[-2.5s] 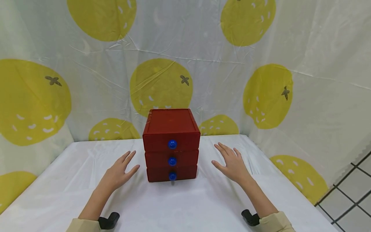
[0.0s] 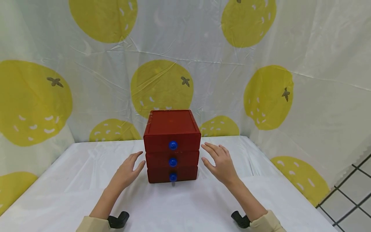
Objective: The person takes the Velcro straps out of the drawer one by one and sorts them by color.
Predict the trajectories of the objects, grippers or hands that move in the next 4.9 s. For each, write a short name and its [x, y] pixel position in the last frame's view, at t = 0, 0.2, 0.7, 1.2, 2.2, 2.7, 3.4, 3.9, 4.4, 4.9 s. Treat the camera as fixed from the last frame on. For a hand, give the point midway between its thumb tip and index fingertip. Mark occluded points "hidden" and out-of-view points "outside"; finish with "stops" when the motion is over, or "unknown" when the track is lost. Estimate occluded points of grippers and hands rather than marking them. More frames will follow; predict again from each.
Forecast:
left hand: [147, 157] [147, 157] [148, 157] [150, 155] [153, 153] stops
right hand: [206, 153] [205, 153] [201, 153] [197, 153] [187, 154] [183, 153] [177, 151] [173, 150] [171, 147] [171, 147]

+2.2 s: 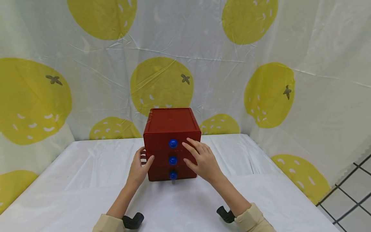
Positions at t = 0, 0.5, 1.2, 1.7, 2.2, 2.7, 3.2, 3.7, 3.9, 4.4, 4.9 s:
right hand: [187, 153] [183, 152] [177, 150] [173, 149] [172, 145] [171, 146] [171, 145] [172, 147] [172, 147] [172, 151] [172, 153]

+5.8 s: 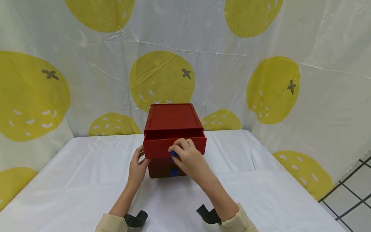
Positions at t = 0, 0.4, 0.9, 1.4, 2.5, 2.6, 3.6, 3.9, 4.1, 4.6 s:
red plastic drawer with blue knob: [174, 146] [175, 148] [176, 150] [176, 152] [175, 157] stops
right hand: [174, 156] [174, 158] [175, 161] [176, 163] [176, 170] [175, 171] [176, 161] [178, 158] [179, 155] [181, 148]

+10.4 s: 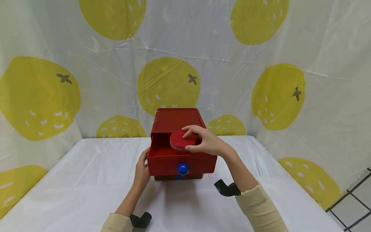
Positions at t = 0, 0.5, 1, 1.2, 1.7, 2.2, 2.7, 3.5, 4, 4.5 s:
red Velcro strap roll: [183, 140] [194, 133] [207, 131] [215, 129] [227, 130] [236, 131] [246, 135] [249, 150] [251, 155] [250, 159]
right hand: [188, 144] [199, 138] [212, 136] [219, 136] [230, 135] [239, 135] [249, 138] [252, 151] [254, 156] [253, 159]

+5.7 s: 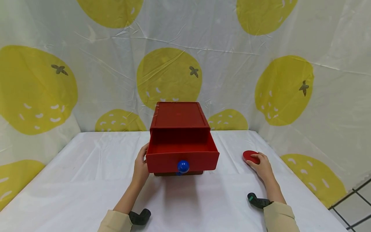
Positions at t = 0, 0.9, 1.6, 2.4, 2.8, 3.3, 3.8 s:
right hand: [254, 159] [254, 158] [254, 158] [254, 157] [254, 153] [252, 148] [250, 140]

